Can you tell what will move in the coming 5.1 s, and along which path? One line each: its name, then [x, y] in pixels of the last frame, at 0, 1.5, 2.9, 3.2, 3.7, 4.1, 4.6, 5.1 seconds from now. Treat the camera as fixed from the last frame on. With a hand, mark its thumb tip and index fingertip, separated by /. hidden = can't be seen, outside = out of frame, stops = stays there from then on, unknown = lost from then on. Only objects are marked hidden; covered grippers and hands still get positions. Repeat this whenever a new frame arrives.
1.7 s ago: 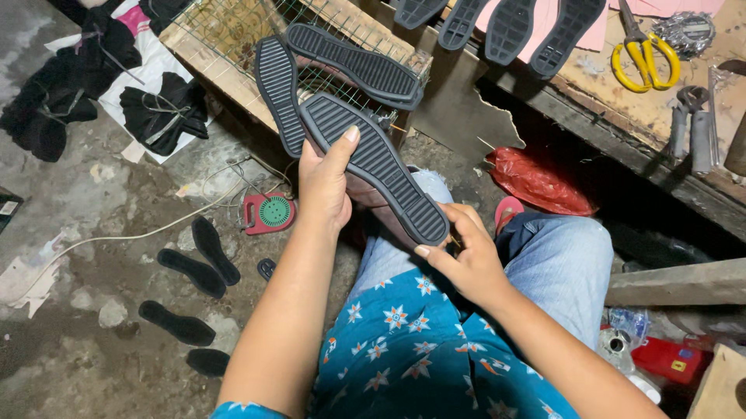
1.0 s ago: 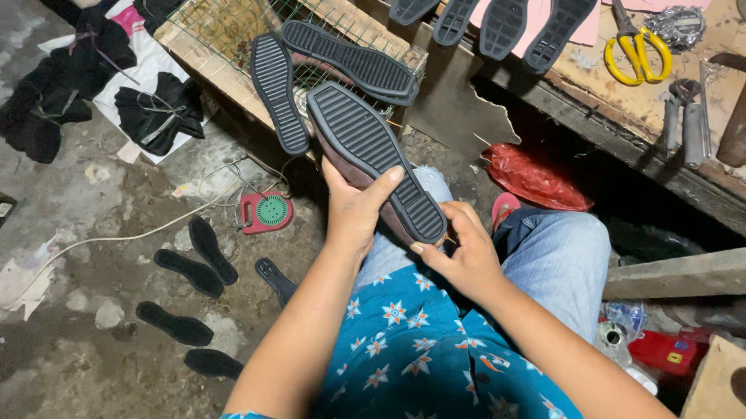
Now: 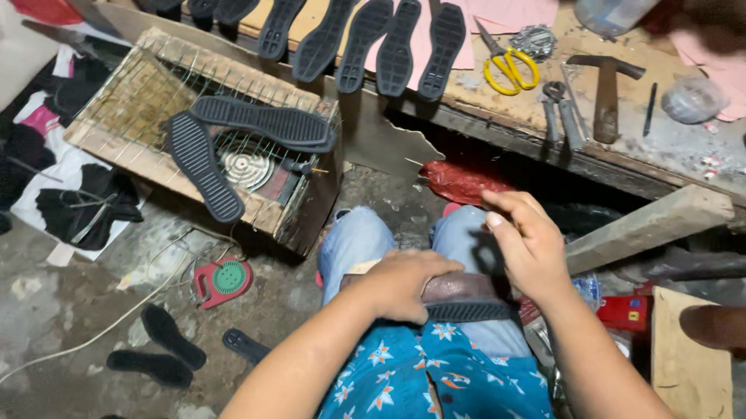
black ribbed rubber sole: [449, 311] [450, 289] [341, 257] [346, 270] [354, 280] [361, 286] [366, 287] [368, 294]
brown leather shoe upper: [443, 287] [409, 270] stops
yellow-handled scissors: [502, 58] outside [439, 229] [422, 238] [420, 243] [415, 247] [413, 251] [413, 256]
left hand: [421, 319]/[463, 267] [391, 287]/[389, 283] [320, 252]/[315, 206] [317, 240]/[318, 195] [325, 246]/[329, 209] [342, 247]/[350, 218] [348, 246]/[359, 221] [347, 253]/[358, 227]
right hand: [495, 221]/[487, 201] [508, 28]/[520, 30] [443, 255]/[425, 236] [427, 282]/[417, 243] [416, 287]/[410, 238] [409, 293]/[422, 228] [411, 291]/[422, 243] [411, 295]/[425, 250]

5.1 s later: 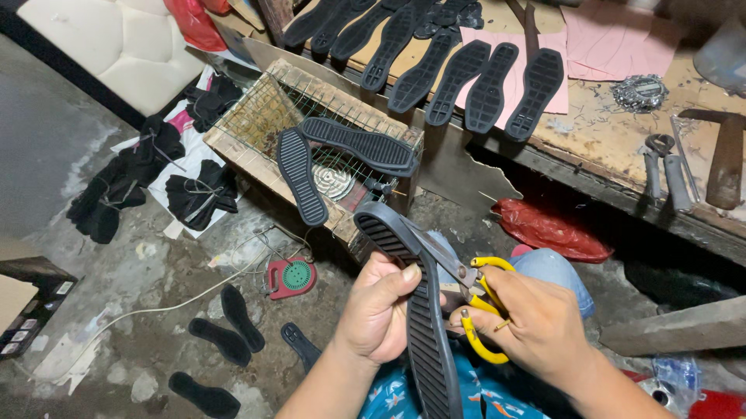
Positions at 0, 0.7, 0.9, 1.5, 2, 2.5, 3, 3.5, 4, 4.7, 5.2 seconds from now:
black ribbed rubber sole: [424, 308] [429, 310] [426, 312] [421, 283] [421, 302] [424, 307] [418, 295] [416, 298] [417, 295] [400, 240] [407, 245]
yellow-handled scissors: [471, 283] [468, 280] [469, 281] [486, 279] [471, 294] [471, 296] [473, 300] [471, 309] [470, 301] [678, 156] [674, 151]
left hand: [412, 268]/[424, 248] [419, 272]/[430, 250] [420, 272]/[434, 255] [402, 263]/[403, 225] [407, 262]/[419, 242] [409, 270]/[422, 249] [399, 263]/[405, 242] [396, 268]/[381, 246] [393, 264]/[382, 244] [378, 236]/[385, 217] [386, 239]/[397, 219]
right hand: [463, 319]/[482, 280] [464, 314]/[477, 269] [461, 315]/[477, 272] [477, 306]/[484, 265] [466, 333]/[484, 284] [465, 333]/[484, 291] [479, 333]/[481, 284] [473, 345]/[479, 301] [469, 332]/[479, 294] [660, 159]/[701, 177] [654, 142]/[683, 143]

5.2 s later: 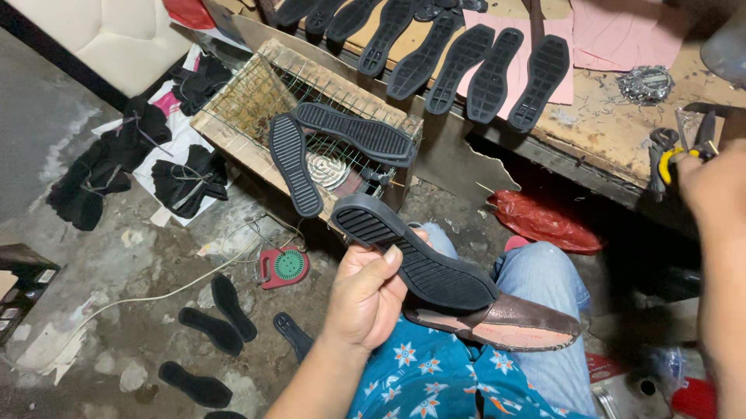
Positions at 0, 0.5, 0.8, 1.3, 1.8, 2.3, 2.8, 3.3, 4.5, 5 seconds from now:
black ribbed rubber sole: [416, 258] [485, 260] [585, 294] [599, 328] [475, 299] [478, 285] [470, 288] [472, 289] [493, 288] [490, 279]
brown leather shoe upper: [492, 322] [492, 322] [474, 335] [482, 320] [438, 302] [441, 300] [446, 306] [452, 308] [495, 305] [491, 265]
yellow-handled scissors: [684, 151] [691, 166] stops
thin wooden stick: hidden hidden hidden hidden [489, 310] [502, 291] [488, 293] [484, 298] hidden hidden
left hand: [394, 252]/[405, 229] [472, 291]/[487, 247] [449, 336]/[455, 285] [438, 328]/[435, 282] [432, 309]/[433, 264] [433, 306]/[433, 263] [436, 304]/[435, 261] [440, 279]/[431, 256] [443, 270]/[443, 255] [424, 290]/[422, 269]
right hand: [668, 144]/[697, 146] [472, 310]/[495, 240] [594, 318]/[584, 277] [606, 310]/[574, 297] [468, 326]/[474, 282] [476, 310]/[477, 267] [467, 318]/[466, 273] [464, 320]/[467, 277] [577, 301]/[573, 299] [560, 277]/[566, 254]

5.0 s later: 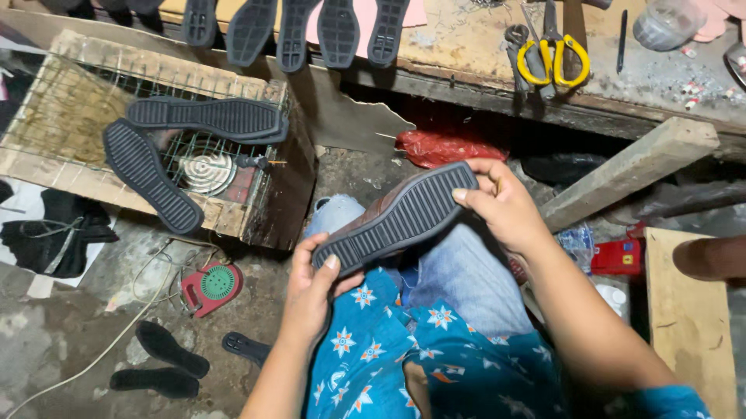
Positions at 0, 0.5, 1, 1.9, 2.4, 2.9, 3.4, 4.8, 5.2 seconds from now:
black ribbed rubber sole: [396, 221] [343, 241] [297, 218] [294, 188] [283, 196] [282, 200] [282, 201] [287, 213] [283, 215]
brown leather shoe upper: [385, 207] [314, 234] [268, 227] [271, 203] [262, 211] [263, 213] [262, 213] [270, 231] [266, 232]
thin wooden stick: hidden hidden [349, 161] [379, 252] [374, 249] [387, 253] [383, 252] [372, 265] [383, 260]
left hand: [332, 259]/[327, 237] [348, 312]/[307, 228] [323, 254]/[303, 203] [316, 199]/[291, 195] [306, 205]/[300, 193] [302, 204]/[301, 194] [303, 209]/[301, 193] [321, 243]/[303, 201] [316, 235]/[297, 205]
right hand: [461, 195]/[462, 170] [357, 207]/[341, 154] [315, 180]/[311, 137] [344, 271]/[346, 229] [343, 273]/[341, 229] [351, 264]/[348, 240] [349, 267]/[348, 242] [344, 285]/[332, 233] [355, 269]/[348, 243]

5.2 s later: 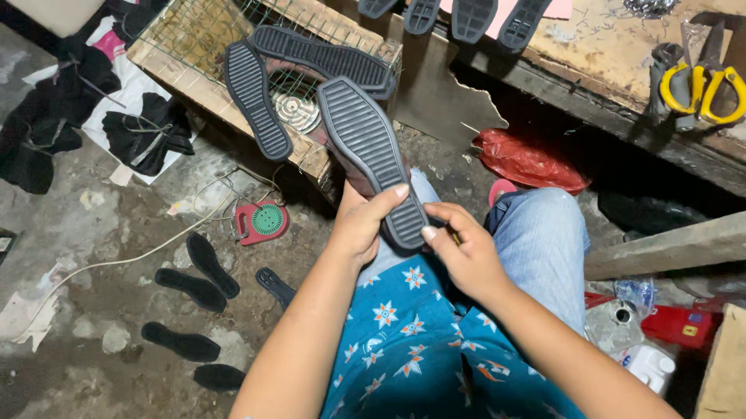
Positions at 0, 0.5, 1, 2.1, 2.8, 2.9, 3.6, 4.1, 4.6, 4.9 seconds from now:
black ribbed rubber sole: [375, 163] [388, 152] [377, 161] [383, 170] [381, 168] [382, 168] [384, 161] [393, 153] stops
brown leather shoe upper: [354, 175] [365, 159] [357, 169] [370, 192] [369, 189] [370, 190] [365, 168] [372, 159] stops
thin wooden stick: [455, 236] hidden hidden [454, 208] [450, 212] [450, 212] [457, 214] [464, 218] [458, 221] [455, 222]
left hand: [403, 190]/[390, 158] [413, 170]/[409, 163] [397, 176]/[395, 161] [414, 204]/[405, 167] [415, 205]/[405, 168] [414, 204]/[405, 169] [410, 183]/[401, 161] [415, 171]/[413, 164] stops
right hand: [426, 236]/[424, 210] [441, 231]/[439, 211] [410, 254]/[431, 210] [456, 220]/[448, 200] [451, 222]/[442, 207] [451, 221]/[443, 207] [458, 218]/[451, 212] [463, 219]/[456, 216] [459, 222]/[451, 220] [455, 227]/[446, 221]

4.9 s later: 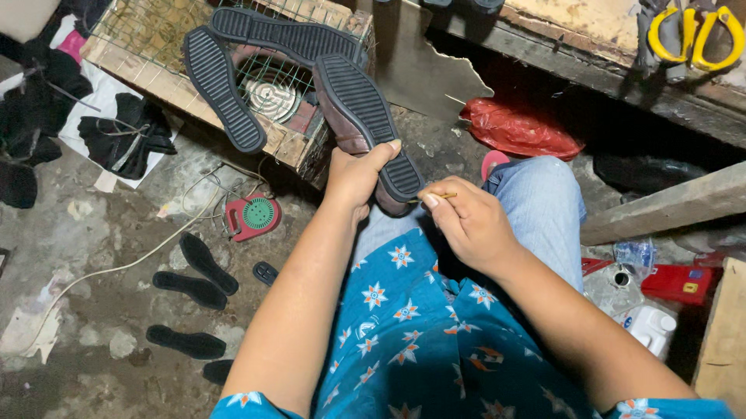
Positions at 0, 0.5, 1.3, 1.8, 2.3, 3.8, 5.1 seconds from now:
black ribbed rubber sole: [368, 126] [368, 125] [367, 120] [358, 110] [357, 126] [359, 162] [384, 182]
brown leather shoe upper: [346, 133] [348, 135] [346, 132] [340, 133] [337, 146] [338, 177] [352, 138]
thin wooden stick: [434, 197] [430, 204] [419, 202] [383, 176] [417, 189] [421, 179] hidden
left hand: [395, 146]/[390, 137] [396, 145]/[371, 139] [397, 145]/[349, 134] [395, 146]/[348, 134] [393, 159]/[336, 140] [392, 210]/[360, 141] [385, 154]/[363, 120]
right hand: [434, 202]/[425, 197] [426, 209]/[421, 201] [412, 209]/[410, 200] [392, 197]/[384, 181] [418, 199]/[409, 185] [390, 199]/[402, 157] [405, 217]/[418, 153]

